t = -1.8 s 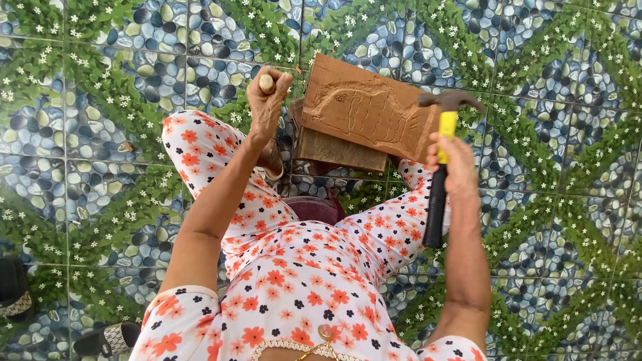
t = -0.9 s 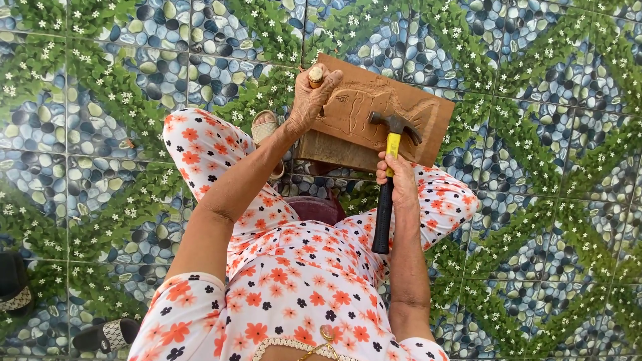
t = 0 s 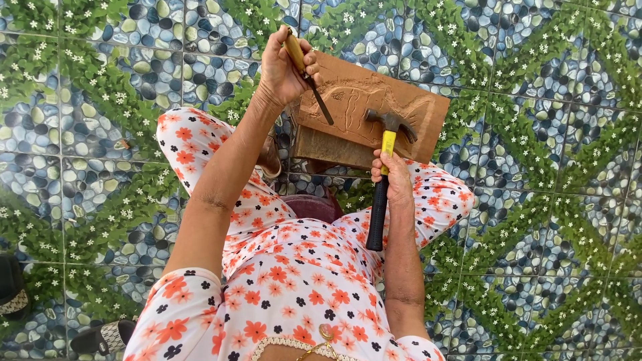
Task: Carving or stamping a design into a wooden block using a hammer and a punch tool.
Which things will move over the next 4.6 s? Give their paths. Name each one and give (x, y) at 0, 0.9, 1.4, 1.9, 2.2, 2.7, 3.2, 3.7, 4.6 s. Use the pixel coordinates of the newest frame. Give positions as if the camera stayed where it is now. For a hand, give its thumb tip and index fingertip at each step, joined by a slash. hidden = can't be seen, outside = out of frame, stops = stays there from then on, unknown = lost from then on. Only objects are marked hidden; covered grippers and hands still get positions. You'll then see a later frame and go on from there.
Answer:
claw hammer with yellow and black handle: (385, 166) (383, 166) (384, 166) (386, 165) (386, 164) (387, 164) (384, 165) (386, 165) (418, 79)
wooden-handled chisel: (306, 74) (314, 63) (328, 63) (331, 61) (330, 61) (334, 67) (340, 65) (340, 60) (347, 64)
left hand: (285, 27)/(306, 48) (304, 29)/(319, 32) (335, 41)/(340, 35) (338, 52)/(342, 42) (339, 54)/(340, 44) (343, 64)/(345, 49) (350, 64)/(350, 47) (350, 57)/(350, 40) (360, 68)/(356, 63)
right hand: (382, 152)/(376, 152) (381, 152)/(375, 152) (381, 151)/(376, 152) (382, 151)/(377, 152) (382, 151)/(377, 151) (382, 151)/(377, 152) (380, 151)/(376, 152) (382, 151)/(378, 152) (405, 63)/(405, 64)

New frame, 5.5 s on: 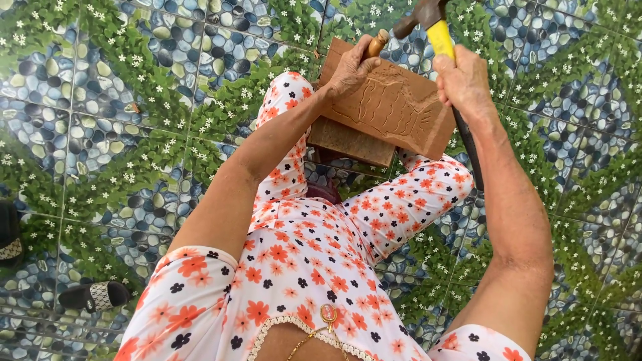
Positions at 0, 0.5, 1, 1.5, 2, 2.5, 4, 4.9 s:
claw hammer with yellow and black handle: (450, 75) (465, 52) (468, 45) (463, 56) (448, 86) (450, 114) (474, 58) (449, 70)
right hand: (439, 60)/(439, 61) (448, 28)/(445, 40) (452, 18)/(448, 36) (441, 41)/(443, 44) (434, 80)/(443, 86) (438, 102)/(445, 110) (472, 21)/(459, 41) (438, 44)/(434, 64)

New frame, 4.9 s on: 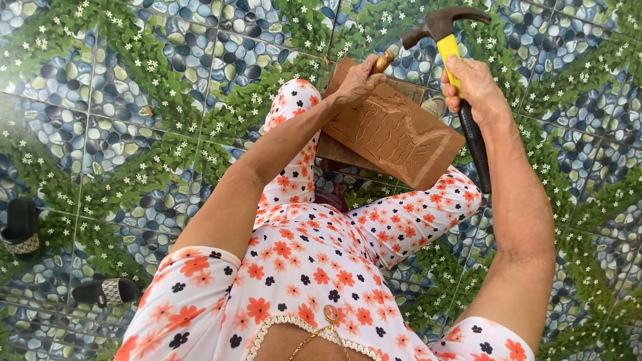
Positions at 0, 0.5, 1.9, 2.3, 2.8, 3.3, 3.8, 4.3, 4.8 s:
claw hammer with yellow and black handle: (458, 85) (466, 92) (450, 150) (421, 168) (407, 171) (403, 171) stops
wooden-handled chisel: (377, 68) (380, 63) (327, 98) (328, 101) (320, 71) (326, 104) stops
left hand: (383, 76)/(380, 68) (386, 69)/(385, 65) (340, 117)/(334, 114) (340, 118)/(335, 111) (337, 74)/(335, 62) (339, 112)/(333, 117) (334, 114)/(334, 112) (344, 121)/(342, 106) (335, 119)/(341, 106)
right hand: (447, 59)/(442, 79) (461, 62)/(453, 85) (452, 128)/(440, 145) (424, 143)/(413, 157) (409, 148)/(399, 158) stops

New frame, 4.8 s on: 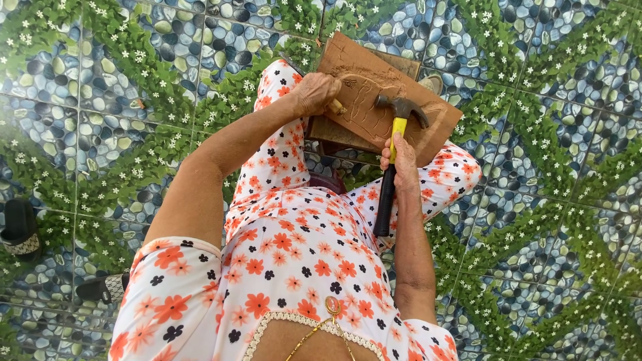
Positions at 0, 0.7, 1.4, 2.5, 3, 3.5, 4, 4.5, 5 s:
wooden-handled chisel: (315, 89) (309, 76) (306, 65) (295, 96) (301, 83) (303, 84) (300, 83) (306, 92) (301, 90)
left hand: (325, 105)/(330, 92) (329, 97)/(318, 85) (323, 65)/(319, 72) (316, 109)/(309, 98) (321, 92)/(316, 95) (319, 95)/(315, 86) (334, 97)/(319, 98) (321, 97)/(318, 95) (320, 94)/(316, 94)

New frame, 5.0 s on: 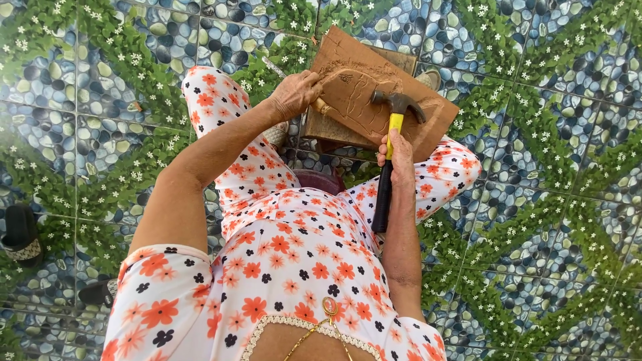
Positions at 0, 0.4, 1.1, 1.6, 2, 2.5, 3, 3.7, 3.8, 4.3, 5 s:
wooden-handled chisel: (299, 88) (300, 83) (248, 20) (295, 96) (284, 79) (301, 49) (303, 85) (308, 83) (305, 80) (310, 80) (306, 83)
left hand: (318, 92)/(314, 92) (318, 94)/(309, 84) (253, 10)/(255, 6) (316, 107)/(326, 89) (317, 99)/(291, 84) (321, 42)/(314, 50) (321, 95)/(318, 97) (322, 95)/(324, 81) (319, 100)/(320, 81) (319, 93)/(316, 83) (317, 86)/(315, 87)

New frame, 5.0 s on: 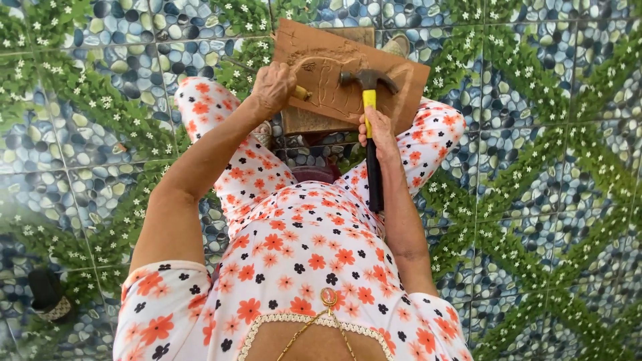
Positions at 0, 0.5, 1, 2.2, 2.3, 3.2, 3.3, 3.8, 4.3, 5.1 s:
claw hammer with yellow and black handle: (370, 128) (369, 127) (369, 128) (368, 127) (368, 127) (368, 127) (367, 127) (368, 128) (371, 126) (406, 79)
wooden-handled chisel: (274, 81) (244, 43) (267, 93) (284, 43) (281, 44) (247, 114) (245, 112) (246, 112) (242, 114) (253, 79)
left hand: (285, 81)/(284, 82) (251, 38)/(254, 29) (281, 96)/(279, 95) (296, 31)/(298, 33) (295, 28)/(293, 31) (282, 119)/(285, 89) (279, 118)/(284, 90) (281, 114)/(285, 85) (275, 118)/(265, 114) (268, 77)/(273, 71)
right hand: (367, 106)/(361, 119) (367, 105)/(360, 119) (366, 104)/(360, 119) (366, 106)/(358, 119) (366, 106)/(359, 118) (364, 104)/(359, 119) (365, 104)/(359, 119) (364, 105)/(359, 120) (355, 115)/(364, 118) (389, 72)/(400, 70)

